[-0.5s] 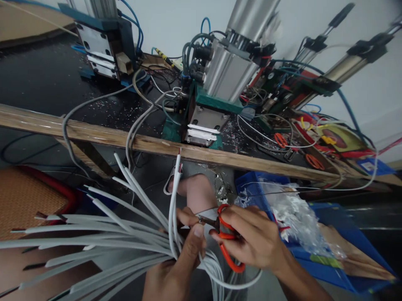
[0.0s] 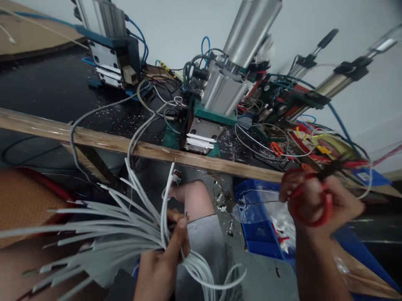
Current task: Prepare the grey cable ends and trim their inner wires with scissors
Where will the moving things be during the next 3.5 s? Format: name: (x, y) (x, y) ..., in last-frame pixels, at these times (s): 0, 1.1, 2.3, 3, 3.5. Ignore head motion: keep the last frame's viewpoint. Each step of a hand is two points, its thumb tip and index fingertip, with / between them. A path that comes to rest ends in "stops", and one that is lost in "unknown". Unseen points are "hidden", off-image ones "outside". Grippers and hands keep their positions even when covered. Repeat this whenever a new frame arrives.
bundle of grey cables: (148, 234) (150, 247) (160, 245) (161, 250) (161, 250)
red-handled scissors: hidden (217, 241) (290, 181) (226, 245) (225, 245)
left hand: (185, 213)/(180, 226) (190, 226)/(186, 235) (196, 223)/(193, 238) (199, 225)/(194, 241) (200, 225)/(195, 239)

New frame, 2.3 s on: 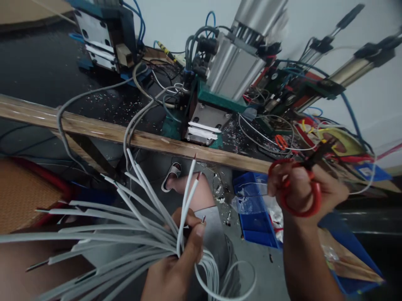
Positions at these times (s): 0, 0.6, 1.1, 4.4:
red-handled scissors: (303, 176) (229, 241) (228, 241) hidden
right hand: (289, 162)/(279, 177) (218, 234)/(229, 241) (217, 235)/(229, 239) unknown

